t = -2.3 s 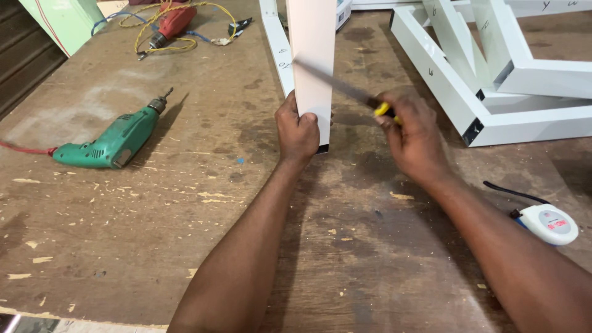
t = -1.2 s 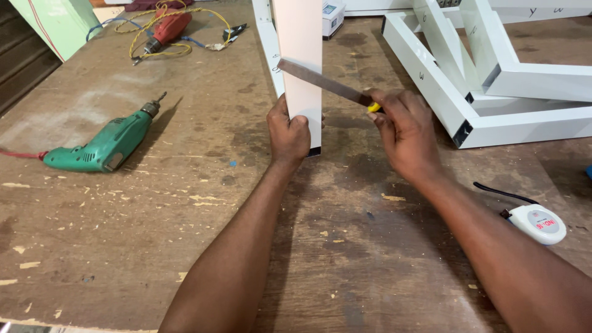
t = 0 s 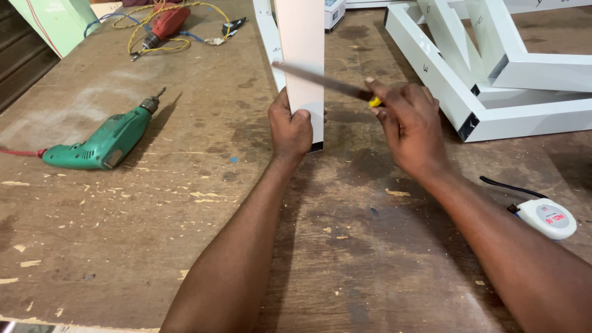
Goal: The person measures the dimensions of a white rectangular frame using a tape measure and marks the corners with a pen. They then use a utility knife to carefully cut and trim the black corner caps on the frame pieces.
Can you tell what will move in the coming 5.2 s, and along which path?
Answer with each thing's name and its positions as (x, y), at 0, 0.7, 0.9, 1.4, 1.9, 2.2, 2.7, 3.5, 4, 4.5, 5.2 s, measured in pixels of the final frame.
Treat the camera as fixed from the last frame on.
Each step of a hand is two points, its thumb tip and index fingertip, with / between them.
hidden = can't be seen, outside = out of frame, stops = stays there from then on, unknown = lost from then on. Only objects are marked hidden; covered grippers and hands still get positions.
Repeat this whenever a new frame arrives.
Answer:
metal file with yellow and black handle: (352, 91) (351, 94) (353, 87) (349, 92) (349, 93) (361, 80) (356, 102) (338, 133) (335, 136) (334, 139) (335, 141)
white rectangular frame marked 10: (298, 56) (298, 57) (298, 59) (297, 59) (297, 58) (297, 56) (297, 58) (292, 42) (291, 43) (290, 38) (292, 51)
left hand: (301, 108)/(312, 100) (300, 112)/(310, 97) (301, 109)/(310, 100) (302, 103)/(309, 98) (302, 105)/(311, 98) (300, 109)/(310, 95) (303, 101)/(310, 94) (300, 109)/(302, 82) (301, 107)/(299, 83) (303, 108)/(291, 84) (301, 111)/(292, 83)
right hand: (382, 110)/(371, 85) (380, 111)/(367, 88) (378, 109)/(367, 91) (376, 112)/(362, 92) (381, 110)/(367, 90) (389, 104)/(383, 81) (362, 128)/(360, 95) (338, 154)/(336, 114) (335, 155)/(330, 120) (335, 156)/(329, 126) (336, 157)/(334, 121)

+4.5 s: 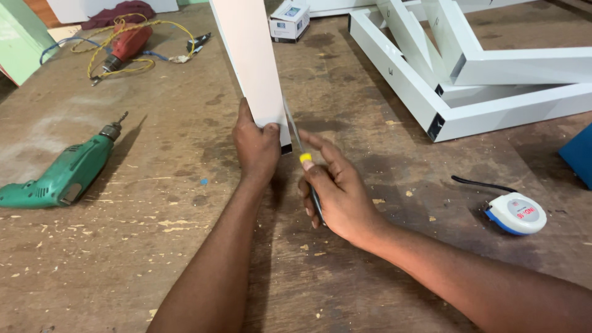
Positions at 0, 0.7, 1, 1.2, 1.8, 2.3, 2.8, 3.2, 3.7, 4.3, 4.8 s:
metal file with yellow and black handle: (303, 151) (306, 152) (306, 147) (306, 153) (311, 142) (310, 142) (313, 142) (313, 137) stops
white rectangular frame marked 10: (252, 52) (255, 65) (263, 95) (265, 107) (271, 110) (271, 108) (271, 108) (272, 109) (269, 107) stops
right hand: (306, 168)/(297, 137) (307, 168)/(304, 132) (307, 164)/(304, 131) (308, 165)/(304, 134) (313, 160)/(307, 126) (312, 164)/(306, 133) (314, 166)/(311, 136) (322, 161)/(317, 133) stops

